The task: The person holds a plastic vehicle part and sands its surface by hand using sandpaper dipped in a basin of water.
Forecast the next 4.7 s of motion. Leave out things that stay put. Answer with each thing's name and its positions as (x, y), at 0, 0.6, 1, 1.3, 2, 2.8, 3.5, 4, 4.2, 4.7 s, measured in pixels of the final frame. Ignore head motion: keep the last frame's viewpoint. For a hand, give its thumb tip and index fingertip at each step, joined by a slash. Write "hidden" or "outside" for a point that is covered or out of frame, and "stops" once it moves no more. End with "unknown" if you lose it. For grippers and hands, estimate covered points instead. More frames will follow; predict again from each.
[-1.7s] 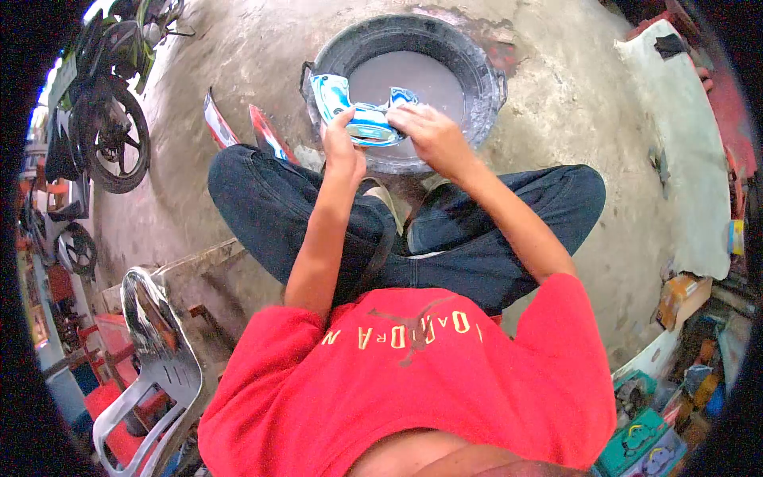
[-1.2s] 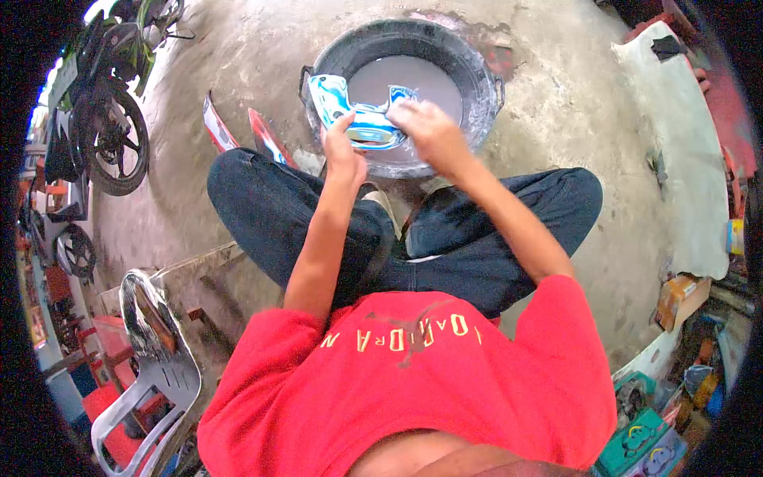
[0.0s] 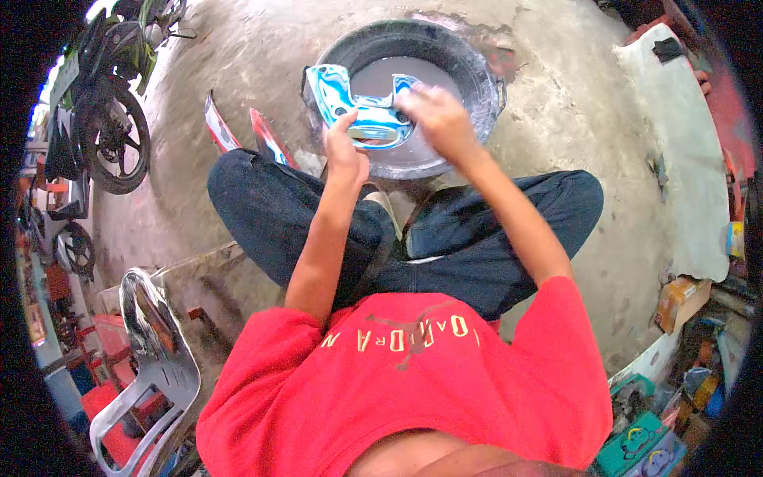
small dark piece of sandpaper: (405, 98) (415, 89) (405, 109) (446, 75) (405, 95) (402, 111) (414, 87) (409, 93) (397, 116) (397, 116)
right hand: (419, 114)/(403, 100) (426, 103)/(413, 87) (401, 138)/(386, 124) (453, 84)/(450, 69) (405, 121)/(395, 103) (412, 134)/(391, 117) (426, 107)/(408, 90) (424, 111)/(407, 92) (411, 134)/(392, 119) (410, 134)/(392, 118)

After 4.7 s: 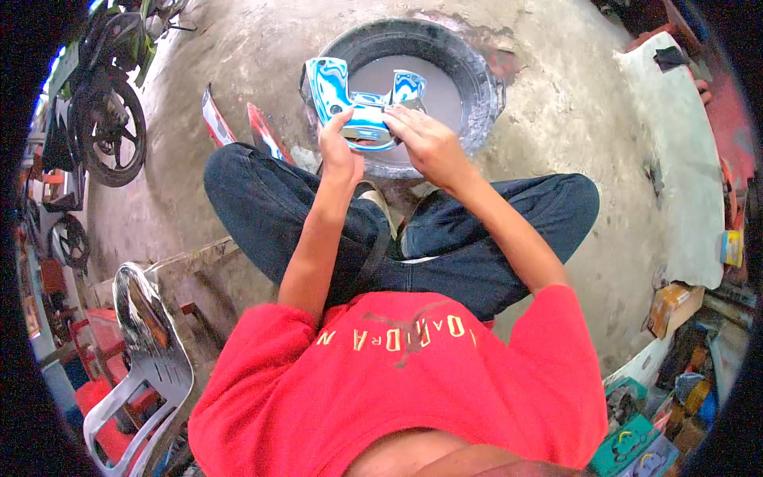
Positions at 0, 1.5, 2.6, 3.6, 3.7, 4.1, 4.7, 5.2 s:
small dark piece of sandpaper: (395, 116) (413, 89) (409, 93) (395, 111) (396, 105) (417, 86) (409, 95) (429, 78)
right hand: (407, 134)/(389, 117) (423, 107)/(405, 89) (418, 111)/(405, 92) (406, 125)/(389, 109) (412, 116)/(396, 99) (427, 104)/(409, 86) (417, 113)/(401, 96) (435, 89)/(426, 76)

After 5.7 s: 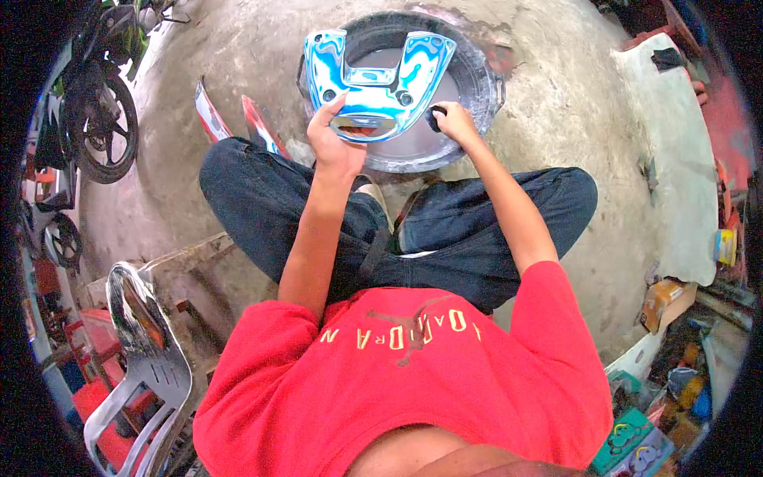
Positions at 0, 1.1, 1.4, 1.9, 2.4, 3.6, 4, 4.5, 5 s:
small dark piece of sandpaper: (436, 117) (446, 73) (396, 92) (400, 102) (416, 89) (418, 89) (392, 111) (419, 87) (427, 81)
left hand: (336, 95)/(349, 84) (343, 97)/(349, 86) (346, 101)/(353, 91) stops
right hand: (435, 113)/(434, 106) (442, 70)/(439, 66) (417, 115)/(398, 96) (416, 123)/(395, 107) (426, 111)/(411, 92) (425, 112)/(408, 93) (407, 131)/(386, 115) (429, 110)/(413, 91) (422, 110)/(410, 89)

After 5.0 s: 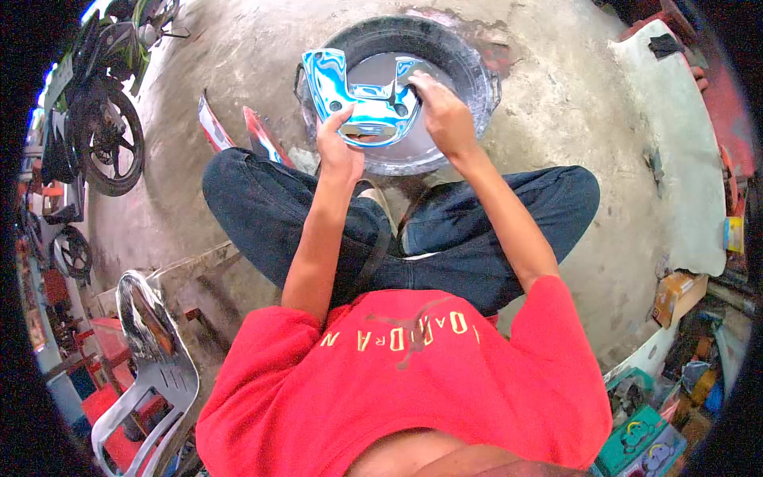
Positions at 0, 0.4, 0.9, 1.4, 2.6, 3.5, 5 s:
blue and white U-shaped plastic vehicle part: (368, 109) (368, 110) (373, 99) (375, 92) (373, 23) (366, 23) (360, 35)
small dark piece of sandpaper: (416, 82) (401, 98) (419, 76) (407, 91) (419, 9) (402, 135) (401, 15)
left hand: (343, 107)/(350, 96) (345, 108)/(351, 97) (354, 102)/(363, 90) (373, 100)/(373, 74) outside (348, 13)/(350, 1) (334, 27)/(344, 10)
right hand: (413, 111)/(400, 92) (411, 120)/(395, 101) (424, 100)/(414, 80) (414, 118)/(403, 91) (429, 4)/outside (398, 141)/(401, 133) (414, 40)/(385, 18)

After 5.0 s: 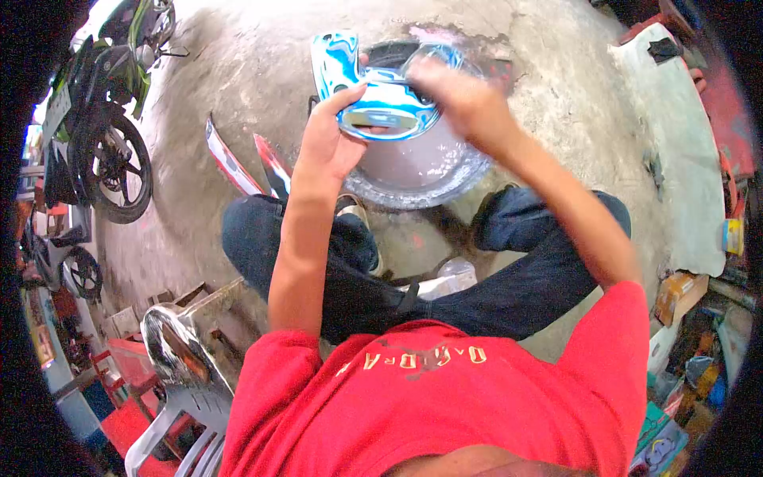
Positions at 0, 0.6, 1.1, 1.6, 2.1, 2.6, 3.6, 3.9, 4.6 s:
blue and white U-shaped plastic vehicle part: (384, 94) (383, 97) (388, 101) (392, 107) (395, 117) (403, 123) (393, 124) (395, 125) (401, 124)
small dark piece of sandpaper: (424, 74) (419, 69) (435, 64) (426, 85) (427, 106) (449, 89) (427, 120) (425, 123) (448, 85)
left hand: (359, 88)/(366, 64) (360, 85)/(365, 64) (370, 94)/(370, 69) (372, 99)/(373, 72) (385, 111)/(380, 86) (390, 117)/(387, 94) stops
right hand: (437, 100)/(409, 77) (441, 98)/(410, 75) (458, 92)/(429, 71) (454, 115)/(428, 90) (450, 130)/(423, 114) (461, 107)/(444, 88) (446, 143)/(423, 125) (442, 149)/(418, 133) (466, 102)/(449, 82)

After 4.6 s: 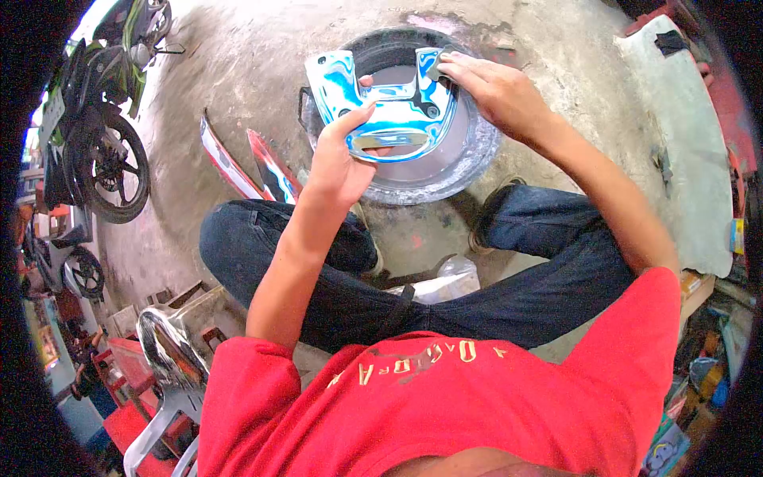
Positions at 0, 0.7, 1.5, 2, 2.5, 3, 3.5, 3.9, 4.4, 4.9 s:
blue and white U-shaped plastic vehicle part: (389, 112) (382, 114) (380, 114) (386, 112) (386, 112) (382, 116) (378, 114) (385, 113) (371, 117) (375, 114)
small dark piece of sandpaper: (442, 68) (413, 113) (415, 111) (445, 72) (428, 87) (413, 112) (413, 115) (428, 84) (407, 123) (423, 99)
left hand: (369, 106)/(369, 81) (369, 106)/(367, 79) (366, 104)/(366, 78) (367, 106)/(365, 80) (366, 107)/(364, 79) (367, 108)/(370, 79) (366, 104)/(366, 77) (363, 107)/(364, 79) (352, 105)/(361, 76) (357, 101)/(359, 74)
right hand: (463, 87)/(443, 64) (439, 140)/(410, 124) (441, 134)/(417, 113) (463, 95)/(439, 73) (451, 109)/(426, 86) (441, 130)/(412, 112) (441, 134)/(411, 116) (456, 104)/(432, 86) (439, 145)/(409, 125) (445, 125)/(419, 101)

